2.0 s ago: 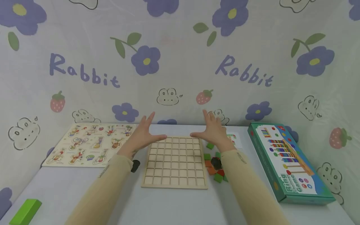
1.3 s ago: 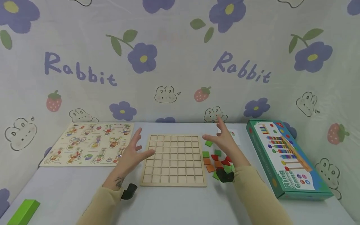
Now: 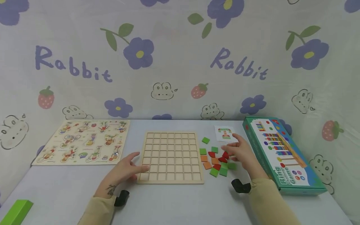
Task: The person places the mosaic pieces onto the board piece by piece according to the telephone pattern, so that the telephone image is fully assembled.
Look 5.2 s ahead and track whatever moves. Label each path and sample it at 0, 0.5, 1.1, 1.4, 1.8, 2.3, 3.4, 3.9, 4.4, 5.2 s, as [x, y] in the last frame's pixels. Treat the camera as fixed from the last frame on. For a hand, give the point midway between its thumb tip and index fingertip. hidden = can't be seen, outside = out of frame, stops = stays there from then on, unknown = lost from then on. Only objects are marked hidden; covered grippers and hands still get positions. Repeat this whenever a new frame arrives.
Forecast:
light green square tile: [232, 166] [232, 166] [231, 165] [231, 165] [228, 157] [194, 144] [185, 147] stops
left hand: [151, 155] [152, 160] [149, 165] stops
right hand: [226, 137] [230, 156] [229, 162] [230, 163] [227, 154] [197, 140] [189, 143] [194, 139] [220, 146] [223, 151]

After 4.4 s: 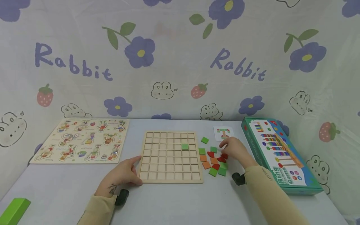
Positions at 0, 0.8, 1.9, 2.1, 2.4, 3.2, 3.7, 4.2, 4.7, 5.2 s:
red quarter-circle tile: [224, 156] [224, 154] [194, 138] [188, 138] [186, 140] stops
right hand: [219, 146] [222, 151] [195, 135] [190, 136] [188, 137] [188, 138] [210, 129] [229, 145] [229, 150] [226, 144]

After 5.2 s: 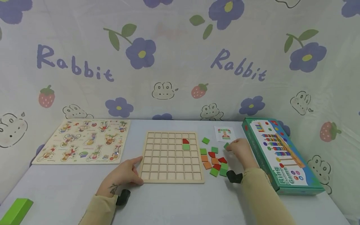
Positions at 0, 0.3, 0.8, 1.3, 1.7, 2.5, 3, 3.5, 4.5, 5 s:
green square tile: [227, 146] [204, 134] [181, 137] [180, 141] stops
green square tile: [224, 166] [224, 166] [224, 166] [224, 166] [224, 166] [224, 166] [224, 166] [224, 166] [219, 156] [188, 135]
right hand: [226, 144] [206, 131] [185, 133] [182, 136] [182, 138] [185, 130] [218, 144] [225, 161] [219, 154] [191, 133]

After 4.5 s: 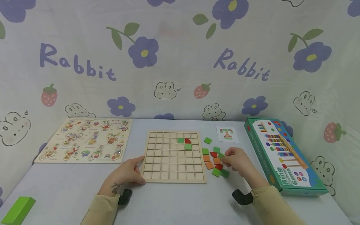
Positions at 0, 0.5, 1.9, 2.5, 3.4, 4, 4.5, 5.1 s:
green square tile: [222, 156] [190, 135] [174, 141] stops
right hand: [221, 154] [193, 133] [179, 137] [181, 136] [211, 146] [224, 166] [225, 168] [222, 166]

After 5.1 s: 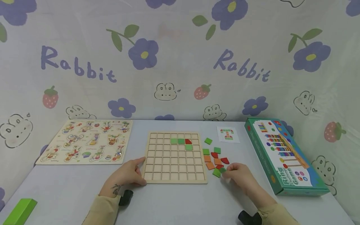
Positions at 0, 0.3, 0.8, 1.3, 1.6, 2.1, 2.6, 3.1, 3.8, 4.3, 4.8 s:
green square tile: [223, 170] [205, 145] [174, 134] [167, 139] stops
red quarter-circle tile: [224, 161] [224, 161] [224, 161] [224, 161] [224, 161] [224, 161] [224, 161] [224, 161] [224, 161] [224, 160] [219, 150]
right hand: [222, 167] [206, 144] [179, 130] [173, 135] [172, 136] [174, 138] [173, 138] [183, 126] [225, 146] [223, 156] [216, 146]

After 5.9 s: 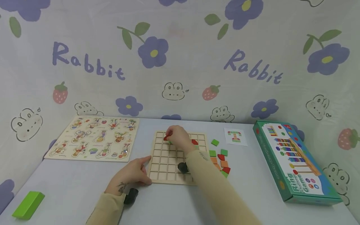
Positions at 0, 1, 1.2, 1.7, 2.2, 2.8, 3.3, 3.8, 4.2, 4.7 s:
right hand: [171, 135] [170, 136] [170, 137] [176, 129] [211, 131] [228, 160] [224, 170] [223, 170] [223, 171] [221, 166]

